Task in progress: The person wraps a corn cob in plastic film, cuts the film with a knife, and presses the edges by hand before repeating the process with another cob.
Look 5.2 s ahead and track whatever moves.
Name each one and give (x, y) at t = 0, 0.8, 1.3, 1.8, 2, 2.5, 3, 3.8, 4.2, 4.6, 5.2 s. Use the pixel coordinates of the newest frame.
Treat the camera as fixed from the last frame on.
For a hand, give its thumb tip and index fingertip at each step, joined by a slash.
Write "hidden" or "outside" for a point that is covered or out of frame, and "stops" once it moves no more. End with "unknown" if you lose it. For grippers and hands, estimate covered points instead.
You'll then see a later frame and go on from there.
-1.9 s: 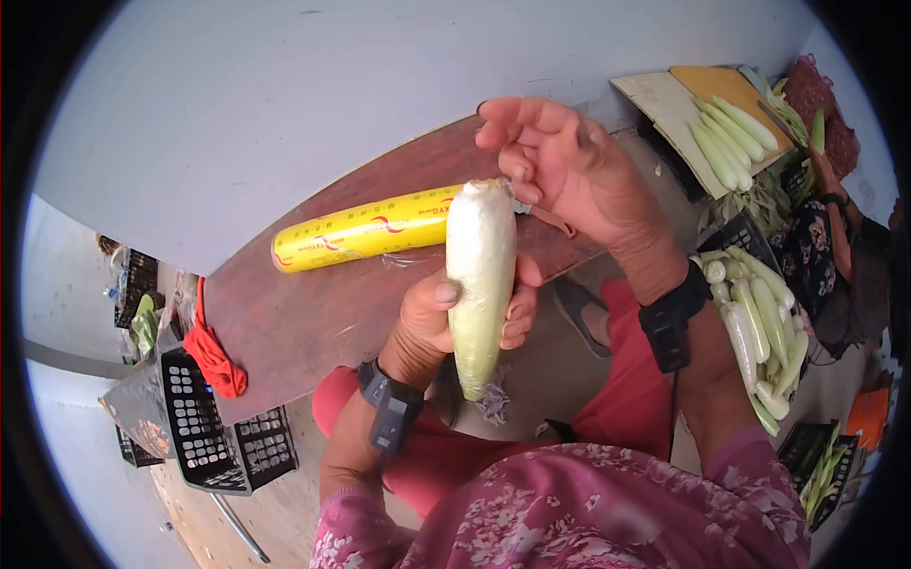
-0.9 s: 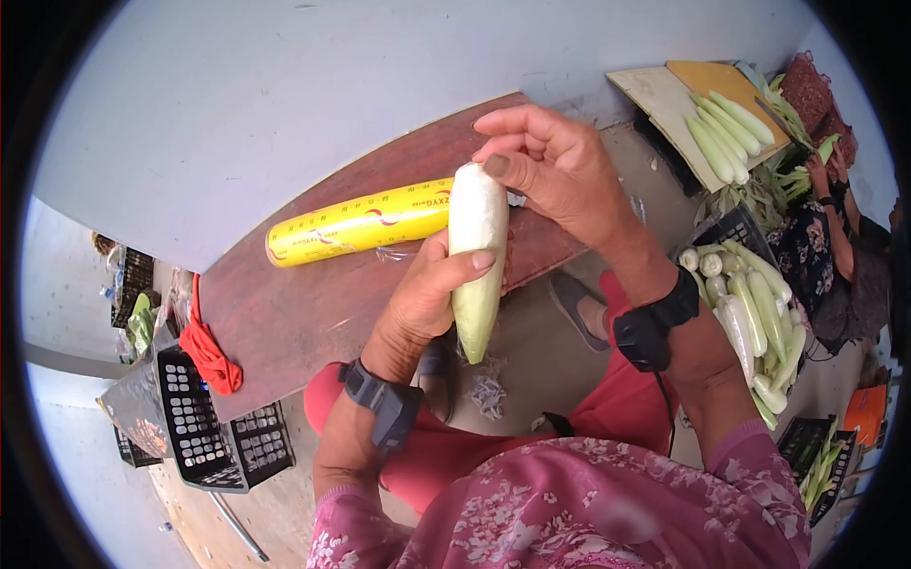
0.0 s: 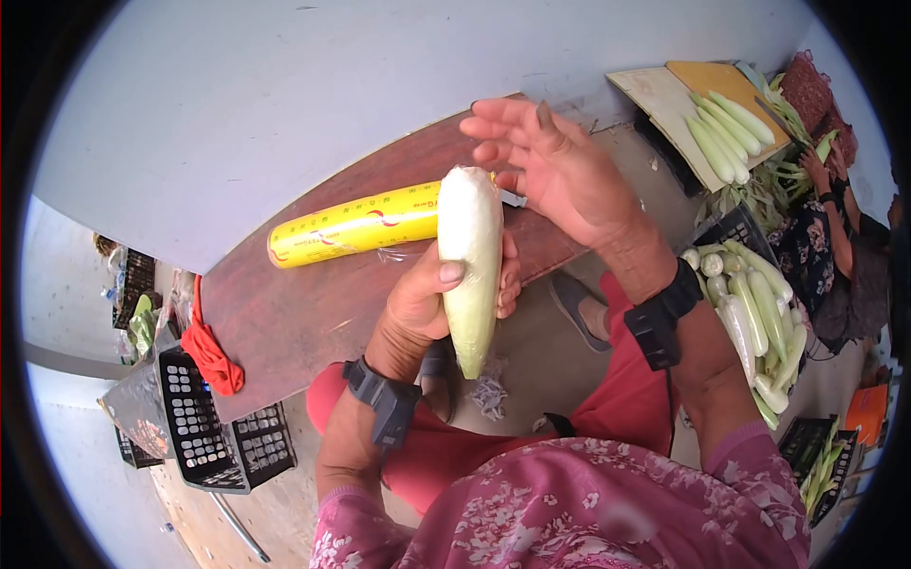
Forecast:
film-wrapped corn cob: (470, 266) (488, 266) (505, 244) (516, 207) (515, 211) (502, 191) (517, 198) (516, 183) (556, 167) (529, 192) (518, 200)
left hand: (448, 267)/(515, 246) (483, 245)/(523, 243) (535, 267)/(528, 243) (532, 266)/(501, 236) (536, 267)/(514, 246) (531, 264)/(517, 246) (539, 289)/(534, 266) (515, 247)/(496, 241) (465, 222)/(478, 235) (532, 236)/(539, 222) (531, 264)/(507, 227)
right hand: (534, 111)/(480, 112) (477, 157)/(467, 172) (492, 136)/(483, 148) (508, 116)/(506, 129) (505, 122)/(504, 138) (567, 98)/(494, 101) (541, 126)/(490, 126) (512, 109)/(505, 109) (576, 73)/(562, 83) (536, 109)/(510, 114) (596, 70)/(550, 82)

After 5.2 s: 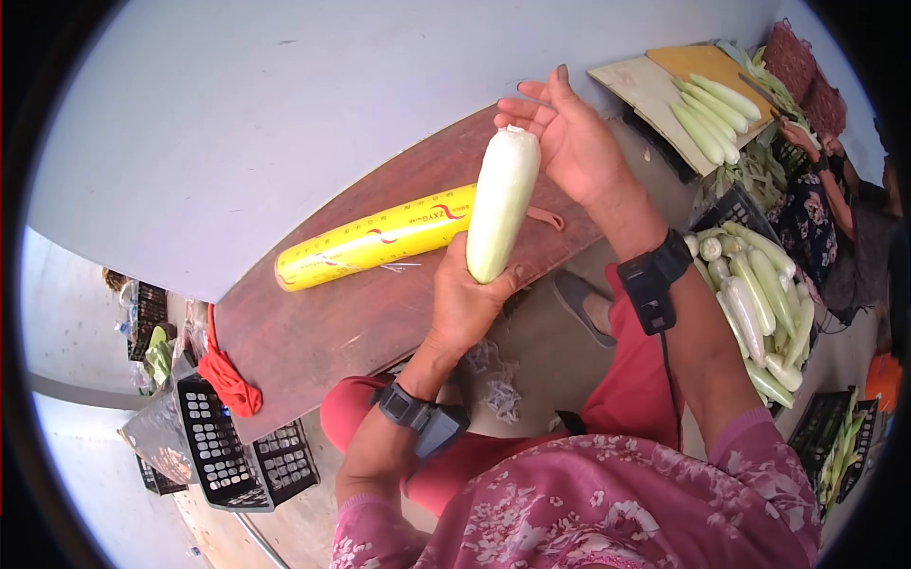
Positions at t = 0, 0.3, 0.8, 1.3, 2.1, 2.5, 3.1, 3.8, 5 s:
film-wrapped corn cob: (501, 208) (491, 203) (502, 200) (496, 204) (496, 202) (491, 193) (505, 197) (512, 186) (509, 198)
left hand: (520, 268)/(494, 234) (505, 255)/(476, 238) (484, 250)/(458, 218) (472, 248)/(450, 214) (498, 249)/(474, 224) (518, 264)/(506, 235) (513, 261)/(496, 239) (514, 265)/(470, 217) (503, 258)/(487, 240)
right hand: (558, 72)/(518, 89) (482, 135)/(483, 121) (540, 90)/(510, 123) (515, 113)/(499, 132) (519, 100)/(490, 127) (539, 94)/(467, 109) (512, 98)/(499, 118) (507, 102)/(503, 119) (535, 92)/(498, 116)

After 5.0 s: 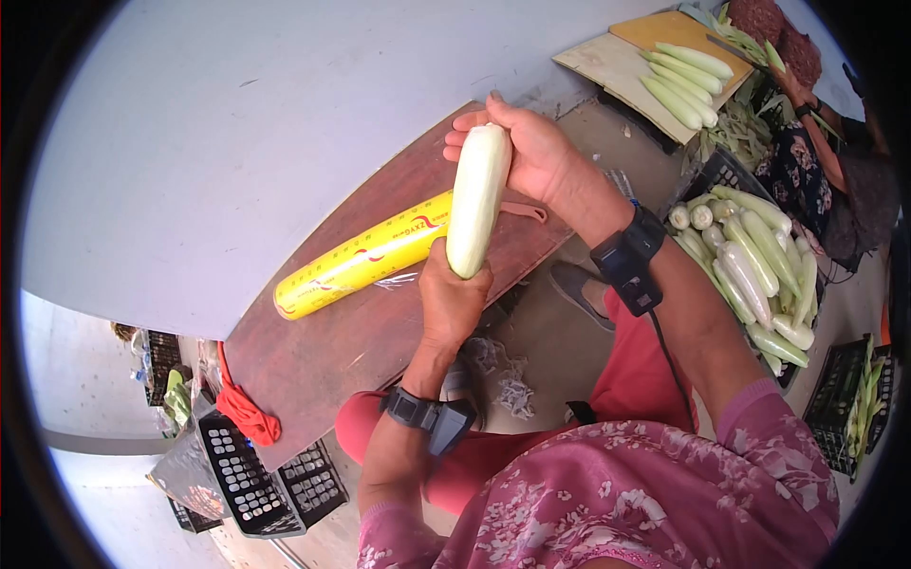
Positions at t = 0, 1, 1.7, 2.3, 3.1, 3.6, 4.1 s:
film-wrapped corn cob: (477, 202) (443, 191) (424, 183) (415, 186) (445, 163) (628, 149) (826, 252)
left hand: (482, 262)/(463, 246) (479, 250)/(466, 237) (477, 240)/(466, 229) (466, 246)/(458, 246) (493, 249)/(488, 262) (544, 280)/(539, 288) (522, 291)/(520, 292)
right hand: (484, 93)/(452, 123) (481, 90)/(439, 121) (417, 196)/(408, 191) (417, 236)/(404, 229) (439, 233)/(440, 214) (606, 195)/(605, 155) (810, 255)/(819, 263)

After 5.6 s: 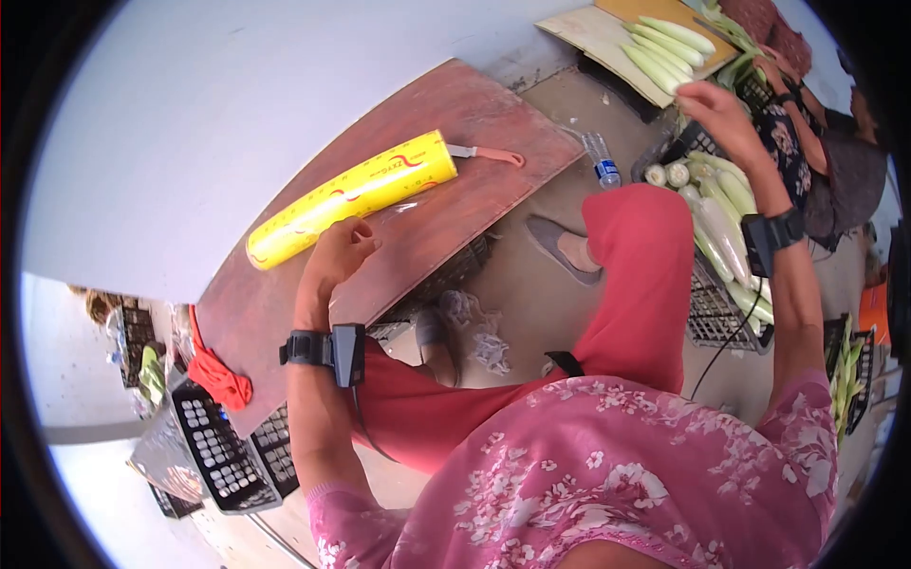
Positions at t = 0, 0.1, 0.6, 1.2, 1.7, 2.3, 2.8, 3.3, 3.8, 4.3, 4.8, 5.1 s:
yellow plastic film roll: (350, 196) (350, 196) (330, 204) (330, 206) (335, 217) (337, 203) (341, 199) (325, 200) (337, 196) (330, 199) stops
left hand: (376, 244)/(366, 238) (368, 253)/(358, 244) (349, 290)/(342, 274) (274, 253)/(275, 254) (261, 286)/(261, 285) (268, 267)/(246, 249) (259, 263)/(236, 254) (268, 274)/(268, 274) (276, 287)/(278, 285) stops
right hand: (683, 103)/(678, 95) (593, 99)/(587, 91) (441, 178)/(445, 167) (435, 176)/(409, 132) (442, 195)/(401, 146) (428, 166)/(398, 136) (424, 159)/(403, 127) (398, 122)/(387, 107) (284, 247)/(278, 236) (275, 258)/(271, 256) (289, 255)/(282, 252) (290, 247)/(285, 246)

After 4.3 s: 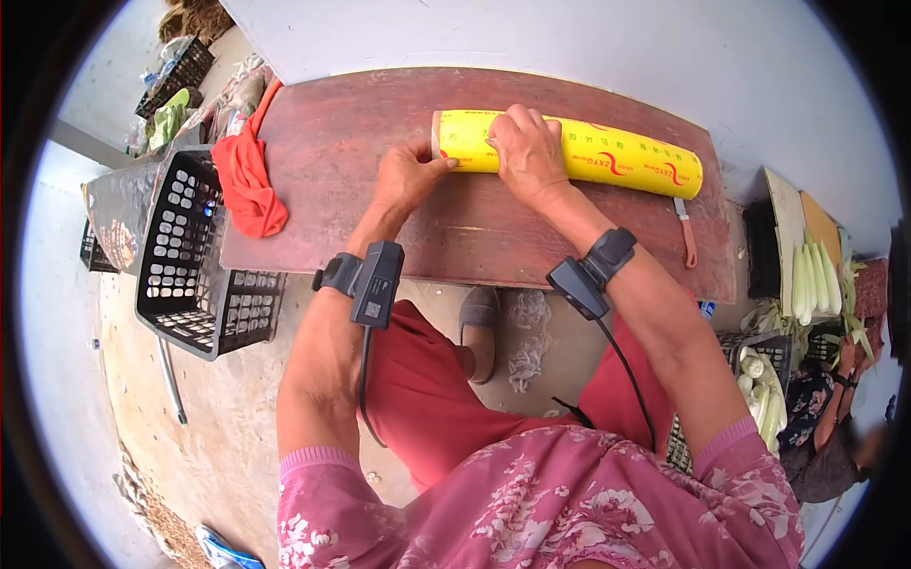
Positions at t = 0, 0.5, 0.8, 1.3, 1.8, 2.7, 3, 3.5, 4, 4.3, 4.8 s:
yellow plastic film roll: (572, 149) (572, 148) (575, 146) (576, 148) (577, 146) (579, 148) (582, 153) (585, 153) (584, 155) (589, 155) (594, 157)
left hand: (449, 160)/(446, 156) (450, 160)/(444, 154) (451, 158)/(446, 153) (450, 157)/(445, 150) (451, 156)/(443, 151) (451, 156)/(443, 152) (446, 169)/(431, 148) (485, 163)/(460, 112) (486, 164)/(490, 130) (496, 158)/(506, 135) (513, 147)/(513, 143)
right hand: (494, 140)/(497, 136) (518, 155)/(519, 147) (522, 149)/(524, 145) (524, 143)/(526, 141) (525, 143)/(526, 145) (526, 134)/(532, 126) (532, 157)/(543, 115) (554, 172)/(544, 119) stops

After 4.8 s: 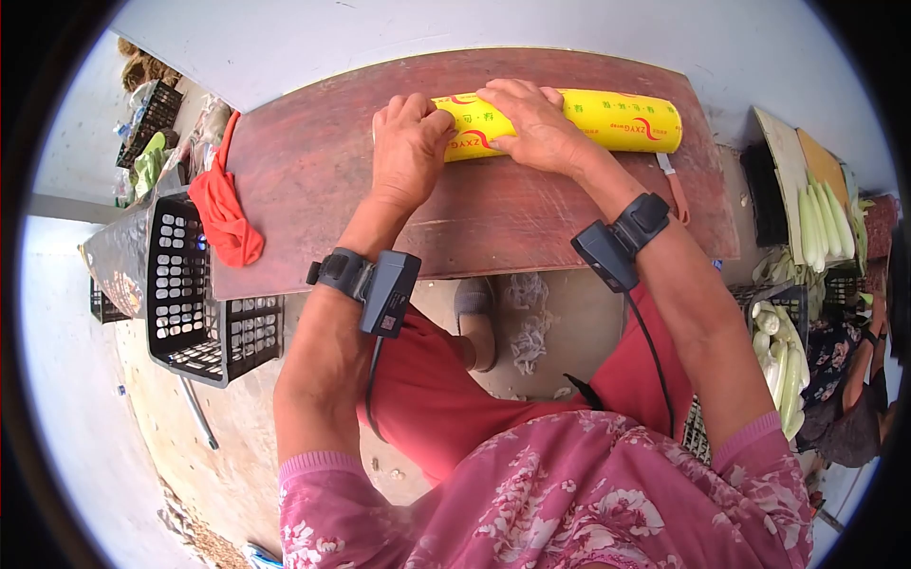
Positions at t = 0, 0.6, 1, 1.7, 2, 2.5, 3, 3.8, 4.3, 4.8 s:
yellow plastic film roll: (535, 122) (535, 123) (529, 125) (519, 126) (522, 126) (516, 119) stops
left hand: (449, 130)/(447, 127) (430, 137)/(424, 128) (415, 157)/(373, 117) (411, 168)/(371, 122) (412, 167)/(370, 122) (406, 146)/(375, 122) (396, 134)/(381, 121) stops

